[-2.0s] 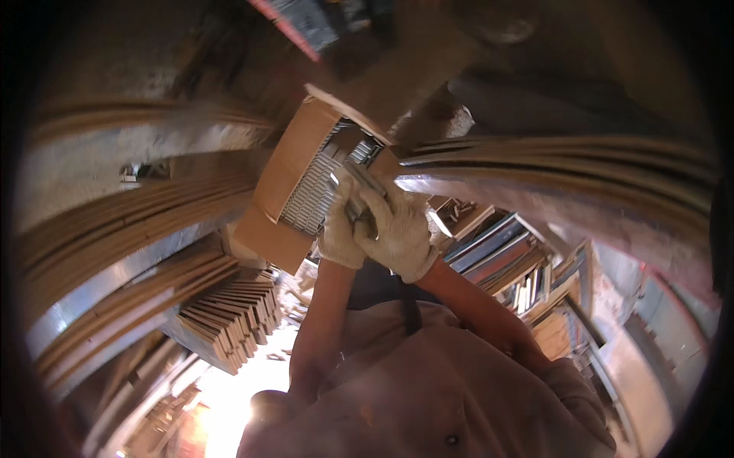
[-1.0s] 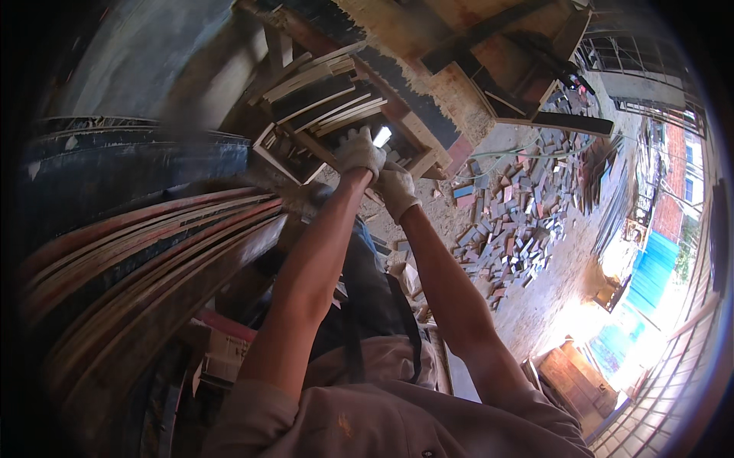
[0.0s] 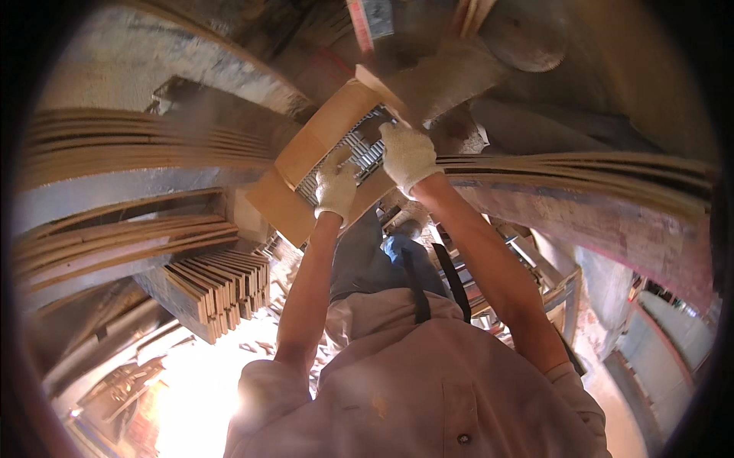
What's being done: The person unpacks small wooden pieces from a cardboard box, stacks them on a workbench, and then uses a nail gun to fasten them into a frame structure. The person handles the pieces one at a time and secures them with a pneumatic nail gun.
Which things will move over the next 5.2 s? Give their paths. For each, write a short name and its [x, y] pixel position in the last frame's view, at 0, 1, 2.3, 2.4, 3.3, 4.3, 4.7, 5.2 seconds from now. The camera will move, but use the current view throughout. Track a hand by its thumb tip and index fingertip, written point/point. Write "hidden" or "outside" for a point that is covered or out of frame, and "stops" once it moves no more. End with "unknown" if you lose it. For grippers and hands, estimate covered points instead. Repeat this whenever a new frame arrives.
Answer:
bunch of metal staple strips: hidden hidden hidden hidden hidden [468, 209] [484, 316] [488, 324]
left hand: [352, 162]/[350, 150] [358, 165]/[354, 155] [379, 156]/[365, 139] [379, 155]/[364, 138] [350, 157]/[352, 156] [470, 212]/[483, 210] [482, 316]/[492, 314] [470, 328]/[486, 323]
right hand: [388, 145]/[384, 136] [373, 147]/[368, 141] [370, 147]/[371, 139] [363, 142]/[365, 127] [366, 152]/[370, 142] [427, 240]/[437, 233] [464, 328]/[463, 326] [432, 320]/[432, 317]

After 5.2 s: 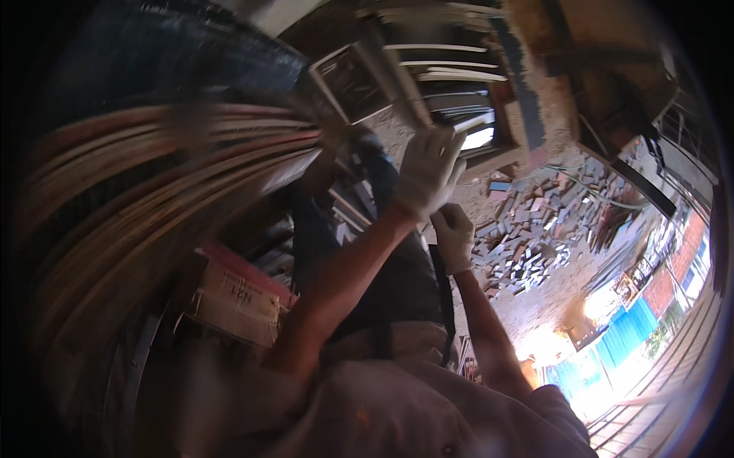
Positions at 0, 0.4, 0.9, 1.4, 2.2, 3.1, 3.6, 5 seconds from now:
left hand: [465, 165]/[463, 135] [302, 267]/[287, 256] [299, 260]/[282, 252] [309, 258]/[296, 247] [339, 240]/[325, 237] [324, 252]/[310, 250] [322, 258]/[309, 257] [323, 259]/[309, 258]
right hand: [431, 217]/[432, 210] [362, 173]/[367, 170] [355, 157]/[366, 157] [439, 180]/[430, 181] [476, 149]/[485, 145] [308, 214]/[306, 211] [304, 164]/[303, 159] [294, 161]/[297, 158]

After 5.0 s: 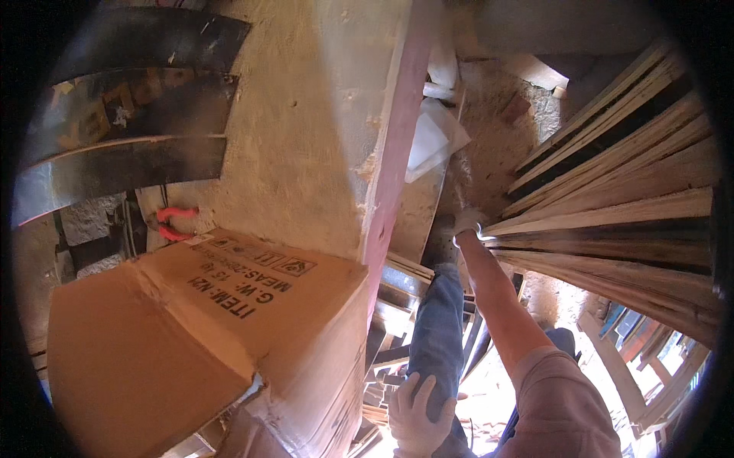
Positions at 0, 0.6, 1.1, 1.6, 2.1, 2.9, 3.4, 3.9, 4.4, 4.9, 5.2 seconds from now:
left hand: [450, 402]/[437, 386] [448, 397]/[429, 376] [464, 371]/[448, 349] [468, 434]/[449, 410] outside [344, 240]/[376, 232] [316, 223]/[346, 230] [268, 242]/[321, 242] [261, 246]/[306, 231] [245, 245]/[316, 235] [259, 249]/[327, 233]
right hand: [459, 218]/[463, 218] [455, 202]/[458, 200] [574, 405]/[571, 399] [686, 371]/[682, 366] unknown

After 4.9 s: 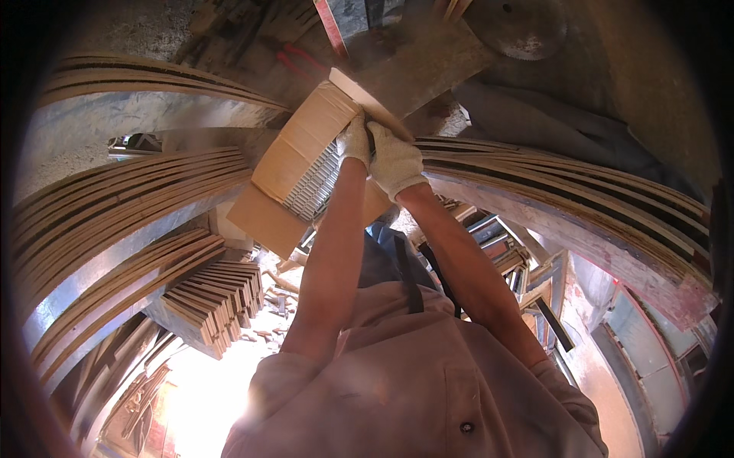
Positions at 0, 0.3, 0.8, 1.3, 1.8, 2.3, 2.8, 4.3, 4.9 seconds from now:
bunch of metal staple strips: hidden hidden hidden hidden hidden hidden hidden [322, 133] [296, 159]
left hand: [358, 102]/[362, 110] [357, 105]/[364, 112] [353, 111]/[362, 112] [358, 112]/[369, 112] [371, 145]/[370, 141] [377, 139]/[375, 134] [379, 143]/[372, 132] [328, 145]/[328, 128] [303, 164]/[298, 151]
right hand: [374, 148]/[371, 126] [379, 152]/[377, 131] [371, 156]/[374, 138] [379, 151]/[376, 135] [391, 164]/[391, 139] [352, 175]/[360, 151] [339, 181]/[362, 154] [359, 120]/[361, 135] [333, 125]/[332, 129]

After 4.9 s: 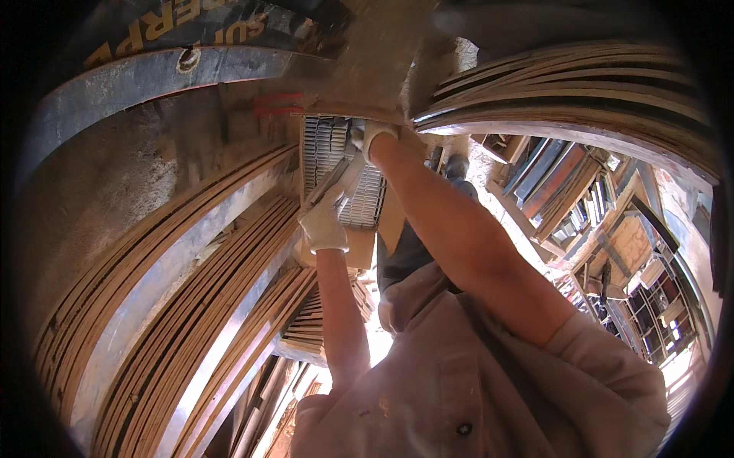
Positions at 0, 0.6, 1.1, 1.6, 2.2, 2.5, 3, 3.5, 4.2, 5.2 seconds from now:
bunch of metal staple strips: [330, 185] [336, 197] [472, 188] [547, 243] hidden hidden hidden hidden hidden hidden
wide stack of metal staple strips: hidden hidden hidden hidden hidden hidden hidden hidden [382, 187] [370, 273]
left hand: [338, 188]/[328, 177] [326, 209]/[321, 199] [479, 206]/[469, 179] [557, 263]/[567, 242] [371, 223]/[360, 212] [420, 198]/[409, 186] [425, 194]/[413, 186] [406, 192]/[387, 182] [389, 187]/[376, 179] [344, 291]/[337, 258]
right hand: [354, 125]/[357, 127] [351, 125]/[349, 127] [480, 172]/[476, 160] [558, 234]/[555, 231] [556, 201]/[553, 193] [390, 181]/[384, 152] [380, 169]/[363, 103] [381, 172]/[362, 104] [376, 172]/[362, 122] [362, 175]/[348, 118]

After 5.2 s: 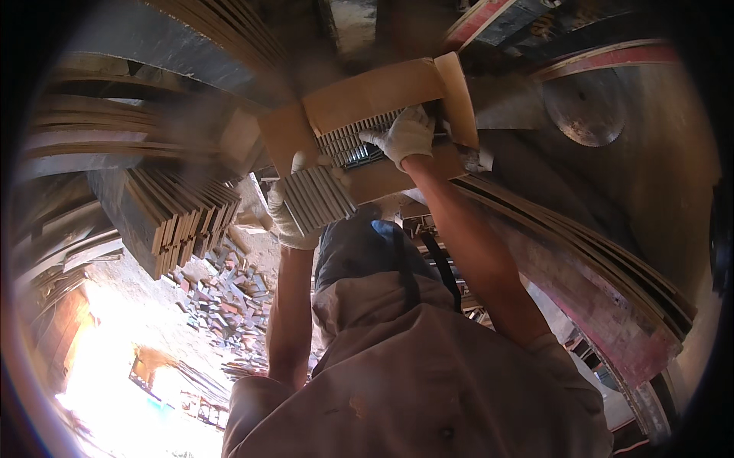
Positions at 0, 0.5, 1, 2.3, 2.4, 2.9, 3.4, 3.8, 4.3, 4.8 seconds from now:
wide stack of metal staple strips: [317, 198] [320, 195] [318, 192] [477, 287] [462, 323] [345, 417] [308, 416] [340, 421] [326, 434] [366, 438]
left hand: [273, 187]/[304, 153] [279, 182]/[312, 149] [277, 181]/[310, 149] [477, 276]/[501, 255] [461, 314]/[481, 296] [356, 424]/[353, 406] [319, 419]/[313, 407] [348, 427]/[347, 418] [336, 438]/[330, 433] [372, 441]/[371, 436]
right hand: [368, 132]/[422, 96] [383, 134]/[423, 103] [373, 134]/[400, 110] [443, 304]/[489, 302] [437, 338]/[472, 338] [346, 421]/[345, 420] [316, 419]/[308, 418] [338, 423]/[334, 418] [320, 434]/[319, 432] [362, 440]/[361, 436]

